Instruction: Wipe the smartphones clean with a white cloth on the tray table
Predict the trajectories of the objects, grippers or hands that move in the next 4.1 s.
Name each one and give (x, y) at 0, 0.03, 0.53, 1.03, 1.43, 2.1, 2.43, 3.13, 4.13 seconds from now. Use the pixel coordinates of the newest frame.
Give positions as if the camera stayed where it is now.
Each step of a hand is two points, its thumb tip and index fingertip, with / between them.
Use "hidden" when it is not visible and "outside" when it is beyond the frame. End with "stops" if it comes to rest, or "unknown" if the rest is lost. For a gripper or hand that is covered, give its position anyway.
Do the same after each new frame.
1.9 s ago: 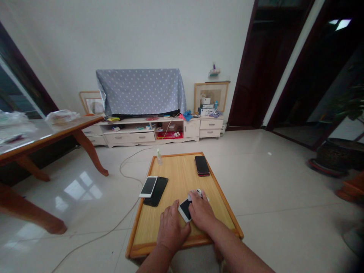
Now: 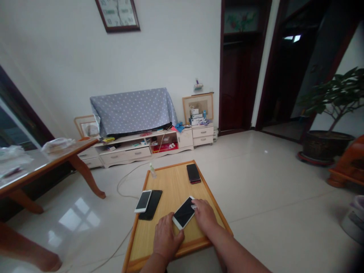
large white smartphone with exposed battery: (185, 212) (185, 212) (189, 210) (187, 201) (187, 198) (186, 180) (190, 165) (195, 167) (196, 167)
white cloth: (194, 206) (196, 206) (204, 202) (201, 203) (190, 212) (199, 197) (205, 192) (208, 189) (208, 189)
left hand: (179, 231)/(174, 215) (179, 231)/(174, 215) (187, 225)/(179, 211) (187, 204)/(185, 210) (182, 204)/(187, 204) (186, 182)/(187, 188) (193, 167)/(190, 173) (199, 169)/(190, 170) (202, 169)/(191, 171)
right hand: (198, 210)/(191, 203) (199, 209)/(192, 202) (205, 202)/(202, 196) (202, 198)/(200, 198) (190, 207)/(189, 205) (201, 192)/(200, 194) (206, 187)/(205, 189) (210, 183)/(208, 186) (209, 184)/(208, 186)

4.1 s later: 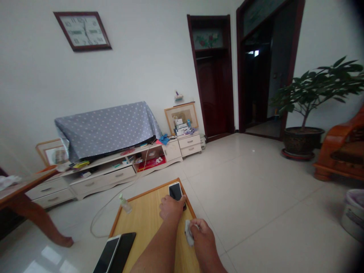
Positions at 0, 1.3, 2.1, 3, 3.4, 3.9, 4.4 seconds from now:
large white smartphone with exposed battery: (176, 194) (171, 200) stops
small white smartphone: (107, 256) (109, 261) (135, 240) (157, 258) (157, 262) (164, 264) (165, 264)
white cloth: (189, 232) (162, 272) (157, 267) (160, 272) (159, 267) (159, 270) (156, 268)
left hand: (184, 196)/(171, 199) outside (103, 266)/(119, 264) outside outside outside outside
right hand: (190, 223)/(189, 225) (160, 258)/(164, 257) (157, 254)/(161, 254) (156, 258)/(161, 251) (156, 254)/(162, 251) (155, 258)/(161, 254) (153, 261)/(159, 258)

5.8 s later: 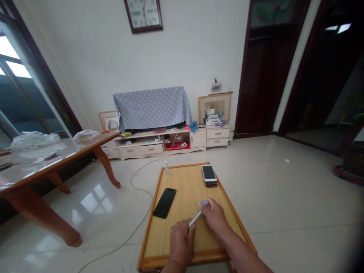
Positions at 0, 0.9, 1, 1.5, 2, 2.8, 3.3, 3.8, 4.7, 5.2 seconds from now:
white cloth: (204, 205) (198, 208) (205, 202) (202, 204) (201, 205) (198, 208) (203, 203) (210, 199) (214, 205) (213, 204)
left hand: (193, 225)/(195, 225) (193, 225)/(195, 225) (193, 225)/(195, 223) (193, 225)/(195, 222) (194, 225)/(195, 222) (194, 225)/(196, 223) (194, 225)/(196, 222) (195, 225)/(196, 224) (196, 225)/(191, 217) (194, 227)/(187, 218)
right hand: (200, 207)/(202, 209) (198, 211)/(199, 216) (203, 205)/(204, 210) (201, 208)/(202, 213) (201, 210)/(203, 214) (199, 212)/(200, 216) (202, 207)/(204, 212) (209, 202)/(211, 206) (208, 208)/(210, 209) (211, 204)/(212, 209)

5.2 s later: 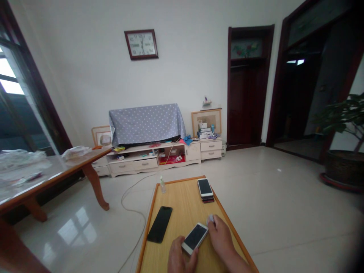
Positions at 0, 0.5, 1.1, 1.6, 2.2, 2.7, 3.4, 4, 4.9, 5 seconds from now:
small white smartphone: (195, 238) (194, 239) (194, 239) (194, 241) (194, 244) (193, 245) (192, 245) (191, 245) (192, 234) (192, 236)
white cloth: (211, 220) (201, 231) (196, 236) (199, 237) (191, 247) (192, 241) (184, 252) (196, 237) (195, 226) (197, 226)
left hand: (193, 249)/(185, 239) (194, 252)/(186, 239) (195, 253)/(187, 239) (194, 258)/(188, 242) (192, 261)/(187, 244) unknown
right hand: (209, 220)/(210, 226) (202, 235)/(199, 238) (201, 238)/(198, 244) (204, 240)/(201, 241) (199, 249)/(194, 253) (200, 249)/(193, 243) (190, 258)/(186, 247) (195, 249)/(193, 240) (195, 235)/(191, 229) (195, 234)/(191, 228)

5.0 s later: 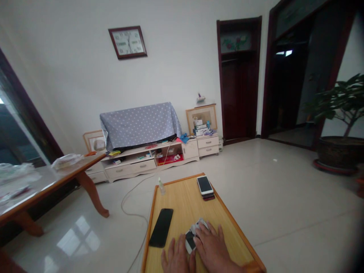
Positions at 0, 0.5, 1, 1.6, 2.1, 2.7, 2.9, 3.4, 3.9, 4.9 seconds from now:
small white smartphone: (195, 237) (199, 234) (199, 231) stops
white cloth: (199, 227) (203, 226) (193, 236) (201, 227) (201, 224) (197, 233) (193, 239) (196, 231) (197, 229) (197, 227)
left hand: (187, 252)/(184, 236) (193, 250)/(188, 237) (193, 248)/(187, 235) (193, 248)/(187, 236) (193, 248)/(187, 236) stops
right hand: (197, 236)/(193, 230) (199, 236)/(196, 229) (195, 241)/(192, 238) (199, 235)/(197, 231) (201, 232)/(199, 228) (196, 241)/(195, 237) (194, 244)/(192, 240) (195, 240)/(193, 236) (195, 238)/(194, 233) (195, 235)/(193, 232)

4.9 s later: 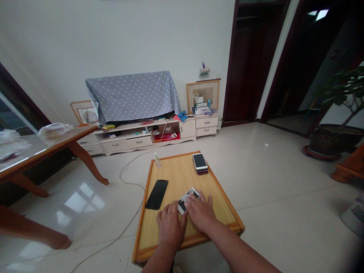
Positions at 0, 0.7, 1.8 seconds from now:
white cloth: (189, 196) (191, 195) (179, 201)
right hand: (187, 203)/(185, 200) (188, 202)/(187, 197) (181, 206)/(177, 200)

